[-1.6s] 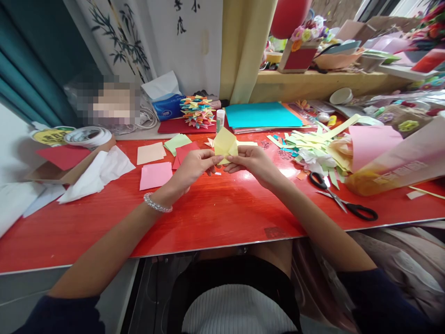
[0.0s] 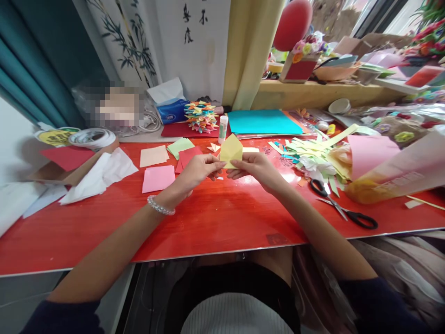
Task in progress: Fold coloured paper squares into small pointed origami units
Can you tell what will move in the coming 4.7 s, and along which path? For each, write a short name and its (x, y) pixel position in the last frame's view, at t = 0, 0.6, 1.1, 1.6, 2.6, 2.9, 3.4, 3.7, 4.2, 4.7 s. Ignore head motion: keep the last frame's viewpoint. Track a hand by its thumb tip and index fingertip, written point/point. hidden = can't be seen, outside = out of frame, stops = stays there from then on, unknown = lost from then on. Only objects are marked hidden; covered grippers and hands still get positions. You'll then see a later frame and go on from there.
yellow origami paper square: (231, 151) (230, 161) (229, 163) (229, 163) (231, 163) (232, 164) (232, 166) (230, 170) (229, 171) (224, 174)
left hand: (229, 165)/(224, 171) (229, 163)/(223, 169) (230, 161)/(225, 168) (230, 163)/(223, 169) (226, 156)/(227, 152) (225, 157)/(228, 152) (222, 157)/(230, 154) (229, 158)/(229, 157) (231, 164)/(228, 166) (226, 163)/(224, 167)
right hand: (230, 162)/(227, 166) (226, 167)/(225, 169) (225, 169)/(224, 171) (226, 168)/(225, 169) (237, 157)/(229, 147) (238, 157)/(229, 150) (238, 154)/(232, 158) (234, 164)/(231, 162) (233, 158)/(231, 166) (229, 165)/(230, 169)

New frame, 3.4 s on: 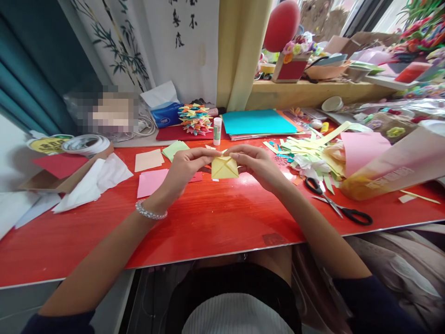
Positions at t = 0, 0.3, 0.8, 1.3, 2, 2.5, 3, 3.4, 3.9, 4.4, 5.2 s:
yellow origami paper square: (225, 166) (223, 170) (222, 171) (218, 174) (220, 164) (224, 164) (224, 166) (225, 164) (226, 158) (222, 164) (222, 165)
left hand: (215, 157)/(223, 154) (221, 158)/(222, 157) (224, 164)/(222, 166) (219, 163)/(218, 167) (217, 157)/(215, 160) (220, 160)/(217, 163) (227, 167)/(223, 164) (223, 164)/(223, 163) (217, 161)/(222, 152) (222, 161)/(222, 165) (226, 170)/(221, 173)
right hand: (230, 154)/(225, 158) (227, 164)/(224, 162) (226, 158)/(224, 166) (222, 165)/(224, 168) (221, 169)/(219, 169) (226, 161)/(225, 167) (224, 162)/(225, 164) (229, 163)/(224, 161) (234, 158)/(228, 154) (226, 166)/(223, 162) (225, 165)/(226, 169)

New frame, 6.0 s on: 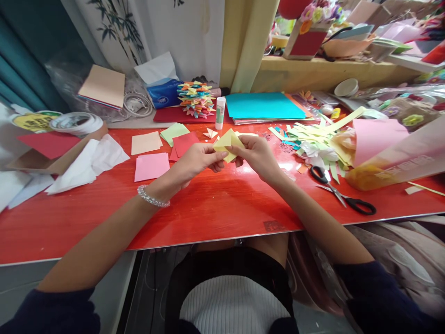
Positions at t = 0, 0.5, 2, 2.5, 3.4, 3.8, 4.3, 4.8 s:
yellow origami paper square: (229, 145) (231, 140) (226, 147) (224, 151) (218, 165) (216, 161) (216, 158) (219, 146)
left hand: (232, 153)/(227, 160) (234, 156)/(227, 163) (219, 145)/(226, 139) (220, 145)/(223, 134) (226, 147)/(228, 151) (221, 146)/(219, 154) (221, 147)/(219, 153) (224, 147)/(217, 145)
right hand: (226, 145)/(231, 154) (229, 140)/(237, 150) (236, 144)/(230, 141) (227, 149)/(224, 145) (212, 161)/(223, 174) (224, 146)/(223, 150) (221, 152)/(230, 157) (226, 146)/(231, 150)

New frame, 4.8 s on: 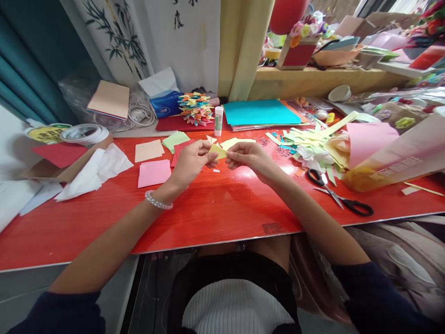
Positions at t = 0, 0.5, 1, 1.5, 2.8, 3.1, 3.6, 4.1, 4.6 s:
yellow origami paper square: (218, 152) (219, 155) (217, 162) (222, 150) (222, 153) (221, 155) stops
left hand: (222, 153)/(216, 151) (222, 152)/(216, 155) (221, 152)/(219, 156) (217, 151)/(221, 143) (224, 151)/(220, 157) (224, 155)/(219, 158) (224, 157)/(221, 161) stops
right hand: (224, 152)/(229, 156) (221, 157)/(227, 159) (219, 159)/(229, 161) (228, 148)/(228, 145) (223, 153)/(222, 157) (222, 154)/(223, 162) stops

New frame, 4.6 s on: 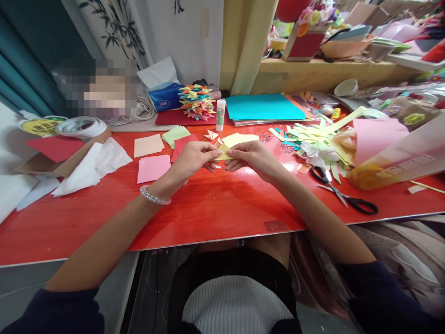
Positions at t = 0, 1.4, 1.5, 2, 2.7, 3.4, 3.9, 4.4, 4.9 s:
yellow origami paper square: (223, 153) (218, 163) (217, 167) (220, 159) (222, 155) (221, 150) (223, 147) (223, 150) (224, 146)
left hand: (224, 153)/(222, 158) (227, 167)/(220, 168) (228, 167)/(219, 169) (229, 151)/(218, 158) (228, 149)/(231, 146) (230, 151)/(229, 149) (227, 144)/(227, 147) (222, 143)/(220, 147) (220, 141)/(216, 151)
right hand: (225, 151)/(226, 159) (220, 157)/(226, 163) (218, 160)/(226, 165) (218, 161)/(227, 169) (222, 157)/(221, 164) (227, 149)/(221, 158) (221, 153)/(222, 151) (225, 146)/(218, 158) (223, 146)/(227, 160)

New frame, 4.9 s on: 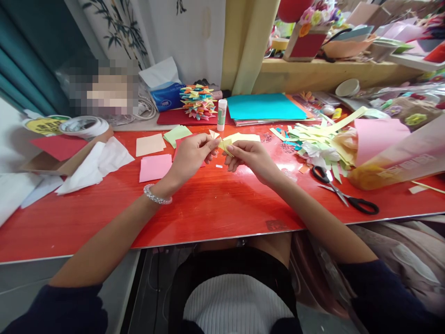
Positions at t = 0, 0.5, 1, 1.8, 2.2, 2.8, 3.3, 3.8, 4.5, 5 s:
yellow origami paper square: (226, 146) (227, 143) (229, 143) (233, 145) (221, 149) (219, 156) (219, 157) (218, 156) (222, 151) (221, 148)
left hand: (222, 140)/(218, 150) (218, 131)/(219, 147) (227, 143)/(219, 144) (225, 142)/(215, 139) (223, 143)/(223, 151) (228, 153)/(221, 160) (227, 149)/(218, 157) (230, 155)/(219, 162) (226, 149)/(218, 158) (222, 148)/(214, 154)
right hand: (225, 145)/(229, 159) (227, 143)/(230, 156) (228, 148)/(230, 154) (237, 146)/(234, 151) (222, 159)/(224, 166) (217, 163)/(223, 170) (218, 163)/(221, 170) (220, 162)/(223, 170) (222, 155)/(227, 163) (222, 153)/(229, 163)

